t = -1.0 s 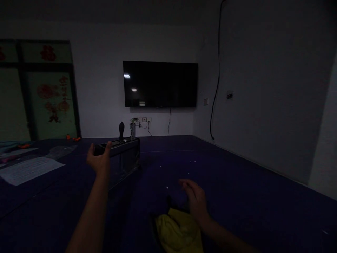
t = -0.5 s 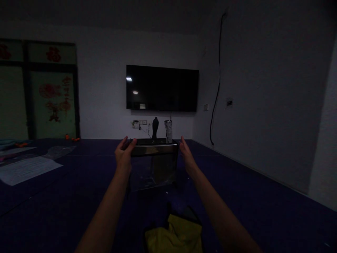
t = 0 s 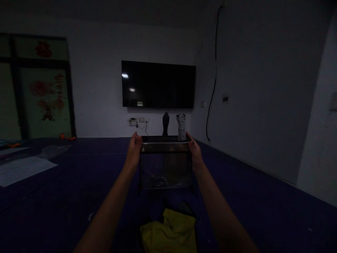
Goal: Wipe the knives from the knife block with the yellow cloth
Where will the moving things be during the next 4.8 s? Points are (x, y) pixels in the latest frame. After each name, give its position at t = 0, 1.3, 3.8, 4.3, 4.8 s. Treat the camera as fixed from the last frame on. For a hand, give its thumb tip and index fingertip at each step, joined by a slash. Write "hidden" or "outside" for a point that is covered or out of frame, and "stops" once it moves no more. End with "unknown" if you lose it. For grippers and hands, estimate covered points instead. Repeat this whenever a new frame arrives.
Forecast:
black knife block with clear sides: (166, 163) (208, 164) (212, 165) stops
yellow and grey cloth: (170, 231) (170, 231) (221, 174) (229, 184) (245, 206)
steel cleaver with silver handle: (181, 129) (217, 141) stops
left hand: (139, 135)/(138, 133) (127, 133)/(134, 139) (108, 128)/(120, 133) (108, 129)/(120, 133) (110, 128)/(123, 133)
right hand: (190, 141)/(186, 134) (214, 152)/(236, 151) (242, 146)/(246, 143) unknown

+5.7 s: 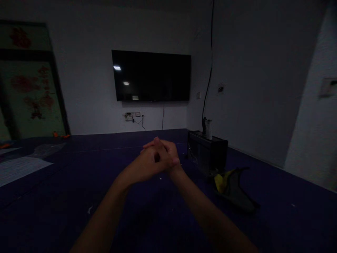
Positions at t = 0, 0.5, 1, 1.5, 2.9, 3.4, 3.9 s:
left hand: (175, 160)/(172, 161) (177, 163)/(171, 163) (178, 163)/(173, 161) (148, 136)/(142, 149) (75, 124)/(71, 132) (76, 122)/(75, 132) (75, 122)/(76, 131)
right hand: (154, 139)/(144, 149) (153, 140)/(145, 151) (153, 140)/(144, 150) (178, 125)/(171, 135) (210, 138)/(233, 139) (207, 139)/(228, 138) (206, 139)/(228, 138)

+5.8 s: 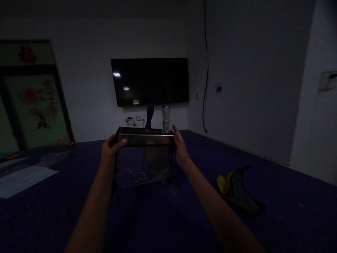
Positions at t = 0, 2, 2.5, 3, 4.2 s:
black knife block with clear sides: (144, 157) hidden (111, 165) stops
yellow and grey cloth: (237, 190) (237, 190) (237, 190) (199, 155) hidden
steel cleaver with silver handle: (166, 121) hidden (122, 134) stops
right hand: (177, 132)/(174, 127) (225, 137)/(220, 135) (233, 161)/(250, 162) (194, 137)/(195, 128) unknown

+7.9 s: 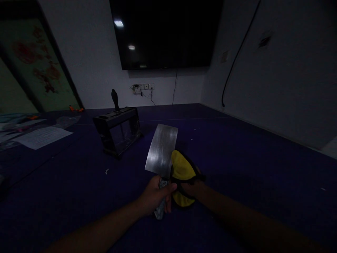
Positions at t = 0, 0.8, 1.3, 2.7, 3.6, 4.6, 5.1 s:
yellow and grey cloth: (183, 176) (179, 177) (176, 184) (177, 188) (176, 186) (181, 175) (180, 176)
left hand: (177, 183)/(170, 193) (172, 187)/(166, 191) (172, 185)/(167, 191) (172, 189)/(170, 189) (171, 191)/(167, 192) (170, 193)/(166, 191) (169, 191)/(164, 189)
right hand: (176, 181)/(173, 176) (178, 174)/(169, 169) (177, 184)/(168, 184) (175, 188)/(165, 184) (174, 185)/(167, 184) (178, 171)/(175, 173) (178, 172)/(174, 172)

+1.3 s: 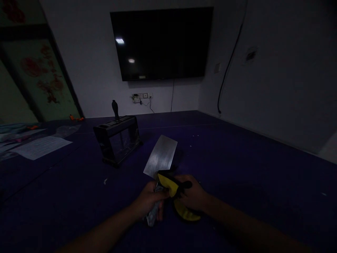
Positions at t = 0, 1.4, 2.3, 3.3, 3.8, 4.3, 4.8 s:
yellow and grey cloth: (176, 193) (177, 196) (176, 194) (180, 183) (179, 183) (177, 185) (171, 195)
left hand: (171, 193)/(166, 200) (172, 197)/(170, 197) (170, 199)/(167, 201) (170, 202)/(165, 199) (169, 199)/(164, 198) stops
right hand: (177, 192)/(168, 193) (174, 196)/(165, 193) (174, 194)/(166, 192) (177, 179)/(174, 180) (177, 179)/(174, 180) (173, 182)/(170, 181) (170, 196)/(157, 182)

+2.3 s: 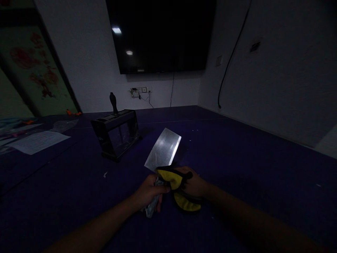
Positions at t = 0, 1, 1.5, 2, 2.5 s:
yellow and grey cloth: (176, 186) (180, 174) (180, 175) (177, 176) (171, 186)
left hand: (171, 190)/(167, 192) (170, 192)/(166, 190) (169, 190)/(164, 189) (167, 189)/(162, 186) (167, 190)/(167, 189)
right hand: (174, 185)/(166, 184) (177, 170)/(174, 172) (177, 171)/(174, 171) (174, 174)/(170, 173) (170, 187)/(157, 173)

